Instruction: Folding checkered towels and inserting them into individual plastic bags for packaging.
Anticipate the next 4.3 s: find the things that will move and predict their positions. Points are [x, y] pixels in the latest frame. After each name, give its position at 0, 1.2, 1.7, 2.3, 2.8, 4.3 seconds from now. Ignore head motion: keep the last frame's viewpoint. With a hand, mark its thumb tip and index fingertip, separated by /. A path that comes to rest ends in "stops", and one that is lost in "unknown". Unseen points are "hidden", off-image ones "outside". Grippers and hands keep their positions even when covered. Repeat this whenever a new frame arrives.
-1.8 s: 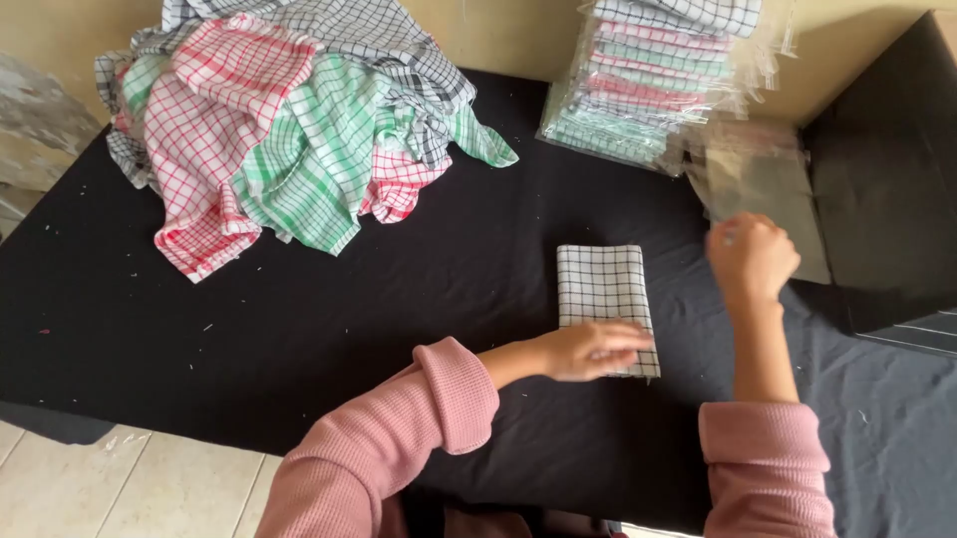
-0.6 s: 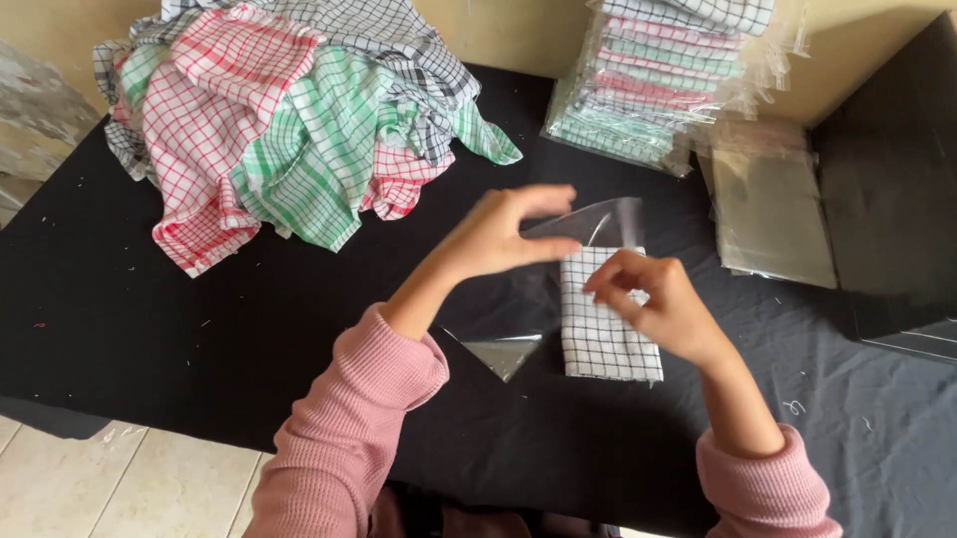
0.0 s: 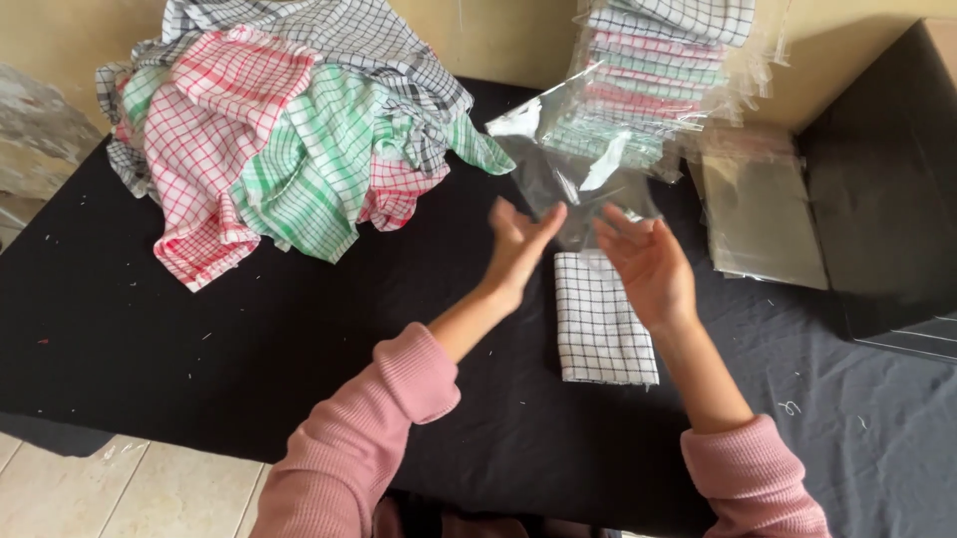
folded white towel with black checks: [601, 320] [601, 320] [601, 320] [587, 311] [545, 305] [522, 309]
clear plastic bag: [576, 167] [526, 221] [500, 216] [492, 197] [498, 185] [527, 175]
left hand: [562, 207]/[511, 196] [470, 221]/[534, 234] [453, 203]/[504, 193] [433, 191]/[484, 167] [438, 194]/[491, 149] [477, 210]/[547, 185]
right hand: [660, 221]/[640, 236] [538, 308]/[545, 296] [620, 245]/[640, 251] [613, 265]/[610, 262] [611, 263]/[603, 245] [593, 257]/[582, 254]

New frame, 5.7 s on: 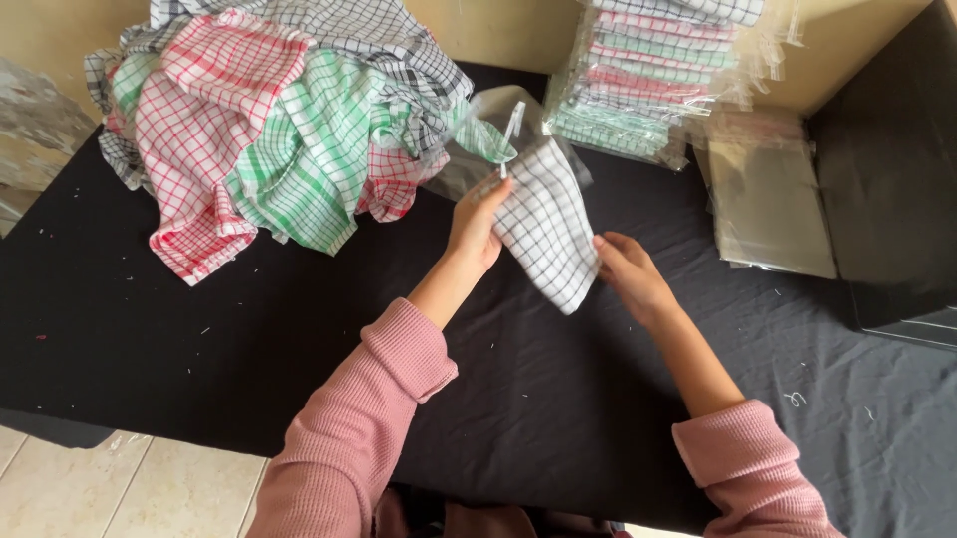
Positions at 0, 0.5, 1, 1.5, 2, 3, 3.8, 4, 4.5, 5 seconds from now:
folded white towel with black checks: [547, 227] [582, 202] [566, 227] [559, 241] [547, 257] [567, 243] [601, 233] [582, 264] [587, 247] [595, 258]
clear plastic bag: [505, 157] [506, 162] [517, 219] [548, 236] [543, 256] [567, 235] [601, 227] [587, 248] [593, 232] [600, 243]
left hand: [516, 177]/[511, 167] [527, 177]/[512, 161] [561, 214]/[552, 229] [580, 249]/[565, 264] [623, 307]/[611, 339] [531, 243]/[526, 205] [494, 186]/[505, 162] [570, 246]/[567, 205] [567, 230]/[562, 186] [550, 225]/[563, 186]
right hand: [596, 232]/[607, 235] [619, 223]/[617, 218] [613, 227]/[597, 233] [605, 242]/[601, 233] [635, 227]/[603, 253] [627, 232]/[630, 229] [667, 212]/[661, 209] [650, 228]/[641, 193] [646, 214]/[645, 214] [676, 208]/[663, 208]

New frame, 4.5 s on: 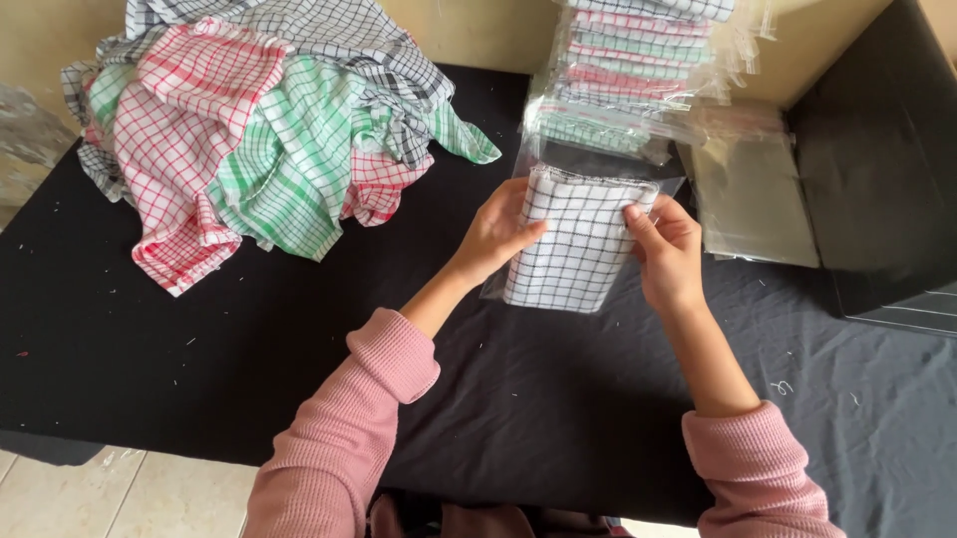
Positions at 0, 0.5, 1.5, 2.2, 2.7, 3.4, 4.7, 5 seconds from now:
folded white towel with black checks: [574, 242] [582, 252] [607, 221] outside outside outside outside outside
clear plastic bag: [579, 227] [587, 238] [607, 215] outside outside outside outside outside
left hand: [553, 226]/[547, 183] [536, 221]/[548, 182] [500, 204]/[508, 194] [488, 228]/[473, 197] stops
right hand: [630, 208]/[630, 207] [660, 201]/[648, 201] [638, 202]/[647, 186] outside outside [633, 36]/outside outside [605, 121]/[629, 78]

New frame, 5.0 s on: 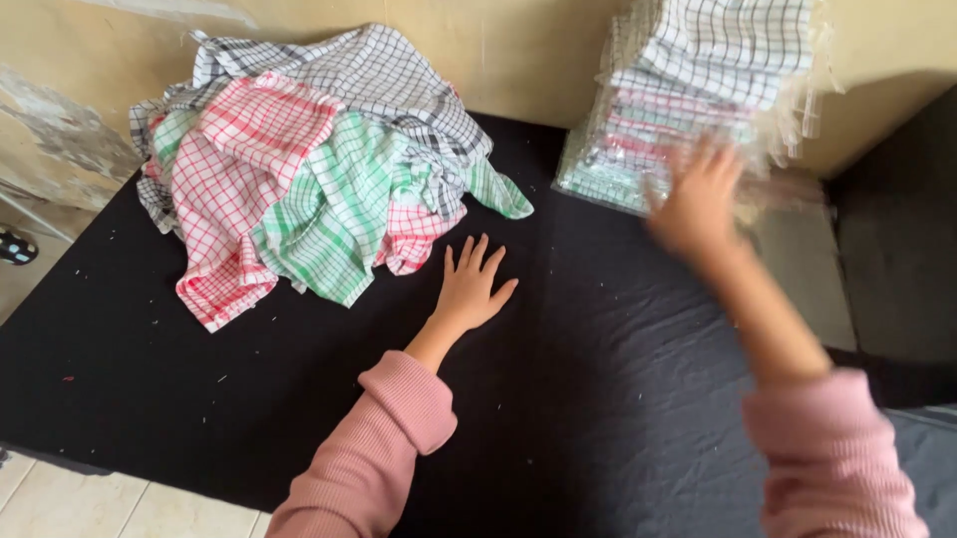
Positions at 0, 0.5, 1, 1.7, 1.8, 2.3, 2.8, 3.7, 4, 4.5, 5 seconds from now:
black and white checkered towel with border stripes: [366, 75] [366, 75] [376, 82] [470, 220] [492, 255] [510, 264] [546, 271] [561, 274] [578, 285] [588, 295] [557, 309]
red and white checkered towel: [236, 187] [236, 187] [236, 187] [290, 236] [294, 253] [259, 253] [246, 252] stops
left hand: [516, 280]/[503, 248] [457, 197]/[455, 176] [442, 185]/[444, 171] [573, 358]/[564, 356] [581, 380]/[576, 382] [428, 307]/[433, 273] [390, 259]/[396, 249] [515, 275]/[524, 275] [478, 263]/[495, 268] [399, 234]/[406, 224] [455, 293]/[459, 275]
right hand: [645, 187]/[673, 147] [589, 351]/[602, 316] [590, 349]/[604, 314] [616, 338]/[631, 299] [583, 374]/[600, 313] [635, 351]/[615, 350] [695, 350]/[696, 350] [729, 344]/[752, 342] [779, 338]/[775, 327] [850, 321]/[836, 301] [686, 306]/[678, 305]

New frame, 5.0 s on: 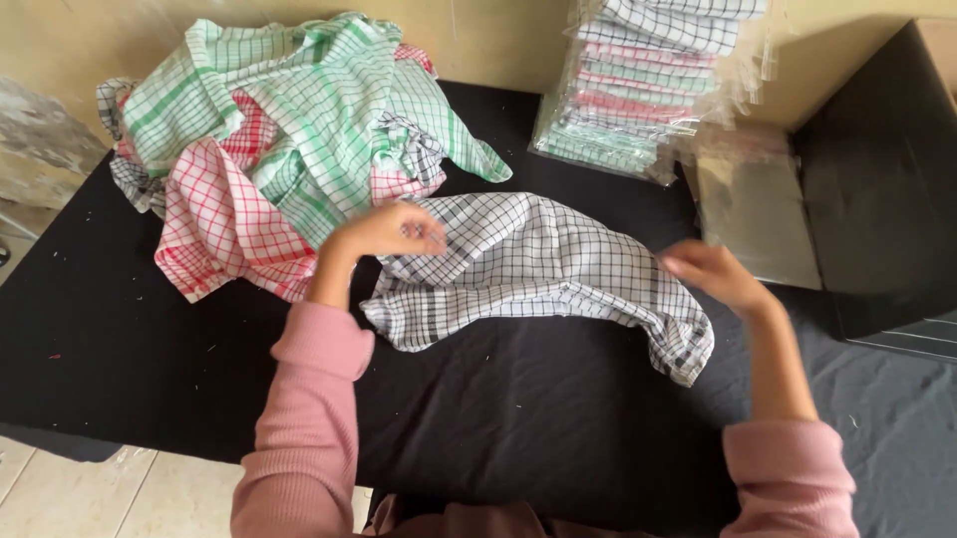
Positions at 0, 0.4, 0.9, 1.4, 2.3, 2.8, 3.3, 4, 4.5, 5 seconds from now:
black and white checkered towel with border stripes: [541, 266] [536, 273] [523, 313] [525, 309] [529, 314] [559, 297] [562, 256] [569, 253] [562, 254] [558, 303]
left hand: [440, 255]/[443, 239] [419, 304]/[417, 300] [461, 240]/[458, 231] [419, 235]/[423, 227] [411, 240]/[425, 243] [357, 226]/[358, 195] [434, 136]/[427, 115] [430, 289]/[406, 293] [384, 345]/[375, 273] [365, 407]/[372, 393]
right hand: [666, 259]/[659, 260] [668, 349]/[668, 341] [595, 328]/[590, 295] [638, 274]/[627, 269] [590, 293]/[587, 278] [761, 309]/[781, 305] [704, 167]/[699, 162] [681, 328]/[726, 297] [722, 399]/[725, 349] [735, 451]/[724, 453]

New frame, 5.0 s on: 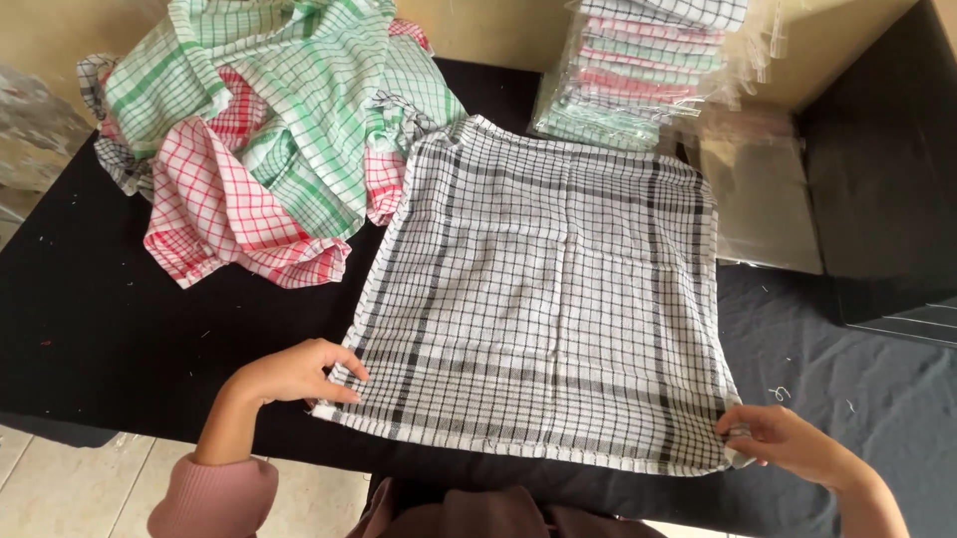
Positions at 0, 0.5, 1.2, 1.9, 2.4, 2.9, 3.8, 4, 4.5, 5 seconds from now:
black and white checkered towel with border stripes: [553, 296] [556, 240] [559, 238] [564, 232] [554, 286] stops
left hand: [357, 400]/[365, 386] [384, 233]/[386, 232] [399, 198]/[402, 186] [398, 266]/[377, 279] [384, 325]/[366, 284] [376, 256]/[358, 238] [376, 315]/[362, 326] [363, 319]/[379, 302] [361, 323]/[360, 301] [454, 278]/[464, 252]
right hand: [727, 442]/[716, 444] [748, 311]/[733, 303] [731, 249]/[735, 244] [720, 329]/[732, 333] [729, 387]/[744, 385] [736, 353]/[745, 357] [733, 396]/[725, 385] [738, 402]/[732, 391] [735, 405]/[736, 397] [646, 321]/[649, 290]

